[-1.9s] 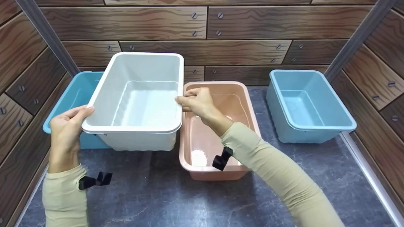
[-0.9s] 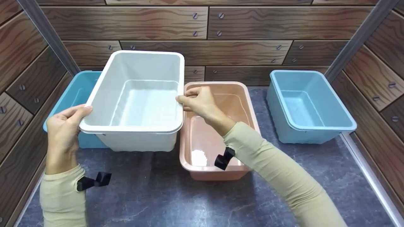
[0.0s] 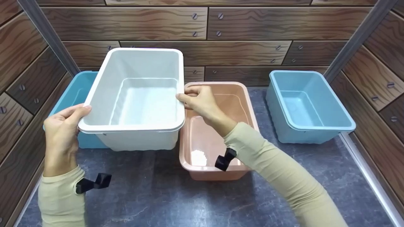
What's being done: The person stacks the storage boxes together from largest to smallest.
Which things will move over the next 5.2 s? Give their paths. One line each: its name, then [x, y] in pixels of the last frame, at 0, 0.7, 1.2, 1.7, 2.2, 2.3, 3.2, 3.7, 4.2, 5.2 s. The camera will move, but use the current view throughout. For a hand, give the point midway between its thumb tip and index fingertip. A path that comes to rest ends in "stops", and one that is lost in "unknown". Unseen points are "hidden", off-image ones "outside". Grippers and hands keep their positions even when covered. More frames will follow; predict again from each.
white plastic storage box: [137, 99] [138, 99] [140, 97] [142, 96] [144, 96] [144, 96] [150, 97] [153, 97] [158, 97] [164, 96]
left hand: [100, 109] [99, 109] [100, 106] [102, 105] [104, 105] [104, 105] [109, 106] [113, 105] [116, 105] [123, 105]
right hand: [184, 99] [186, 98] [188, 95] [190, 94] [193, 93] [194, 93] [199, 92] [202, 92] [206, 93] [212, 90]

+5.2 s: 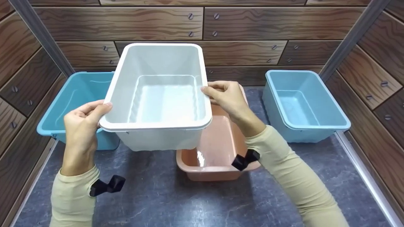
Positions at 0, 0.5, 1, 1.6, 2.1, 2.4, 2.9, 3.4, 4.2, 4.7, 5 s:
white plastic storage box: [160, 97] [168, 98] [171, 99] [175, 99] [177, 101] [179, 102] [182, 102] [186, 101] [191, 101] [195, 101] [197, 101]
left hand: [119, 107] [125, 107] [129, 108] [134, 108] [137, 108] [139, 109] [142, 110] [146, 109] [152, 111] [155, 111] [158, 111]
right hand: [209, 91] [216, 85] [219, 86] [221, 86] [224, 88] [225, 88] [227, 89] [233, 87] [237, 88] [242, 88] [244, 88]

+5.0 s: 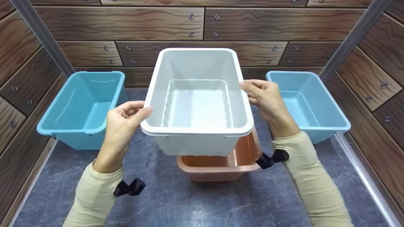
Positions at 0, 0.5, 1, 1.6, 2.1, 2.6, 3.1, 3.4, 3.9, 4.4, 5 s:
white plastic storage box: [198, 102] [201, 102] [205, 102] [210, 101] [213, 102] [216, 103] [217, 105] [217, 105] [219, 108] [219, 109] [220, 111]
left hand: [158, 111] [161, 111] [165, 111] [170, 110] [174, 111] [176, 112] [178, 114] [180, 115] [182, 116] [184, 117] [186, 121]
right hand: [245, 88] [248, 89] [252, 89] [256, 88] [259, 89] [261, 90] [262, 91] [262, 93] [263, 95] [262, 97] [262, 102]

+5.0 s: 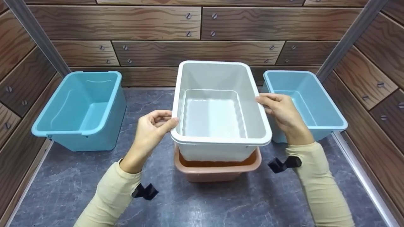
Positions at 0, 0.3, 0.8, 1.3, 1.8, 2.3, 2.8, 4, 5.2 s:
white plastic storage box: [217, 111] [217, 111] [217, 110] [216, 115] [216, 117] [216, 119] [216, 118] [215, 121] [215, 123]
left hand: [183, 121] [184, 122] [185, 124] [184, 120] [189, 120] [191, 125] [189, 123] [189, 125] [188, 127]
right hand: [260, 101] [258, 102] [258, 104] [256, 106] [254, 106] [254, 108] [254, 109] [252, 113] [251, 116]

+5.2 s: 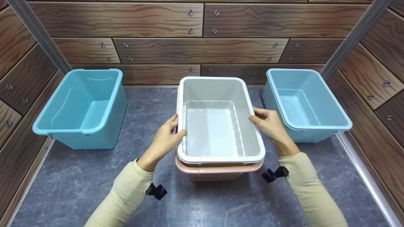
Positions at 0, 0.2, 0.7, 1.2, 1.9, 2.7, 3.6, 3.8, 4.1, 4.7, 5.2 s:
white plastic storage box: [217, 122] [217, 122] [216, 122] [216, 123] [216, 123] [215, 124] [211, 122] [207, 121] [204, 119] stops
pink plastic storage box: [218, 169] [218, 169] [218, 169] [218, 169] [218, 169] [218, 170] [213, 168] [210, 166] [206, 164] stops
left hand: [189, 126] [189, 126] [189, 127] [189, 128] [188, 128] [187, 130] [183, 128] [181, 126] [177, 124] [175, 123] [175, 120]
right hand: [253, 115] [253, 116] [253, 116] [252, 117] [253, 118] [253, 117] [248, 116] [245, 115] [241, 113] [240, 113] [243, 115]

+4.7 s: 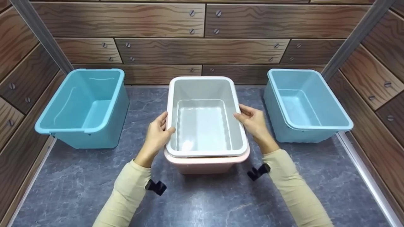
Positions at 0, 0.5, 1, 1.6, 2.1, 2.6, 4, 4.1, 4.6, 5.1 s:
left hand: [177, 123] [176, 120] [178, 119] [190, 124] [208, 133] [226, 141] [267, 176] [268, 178] [264, 177] [263, 174]
right hand: [241, 113] [244, 115] [250, 117] [265, 117] [276, 116] [283, 116] [291, 117] stops

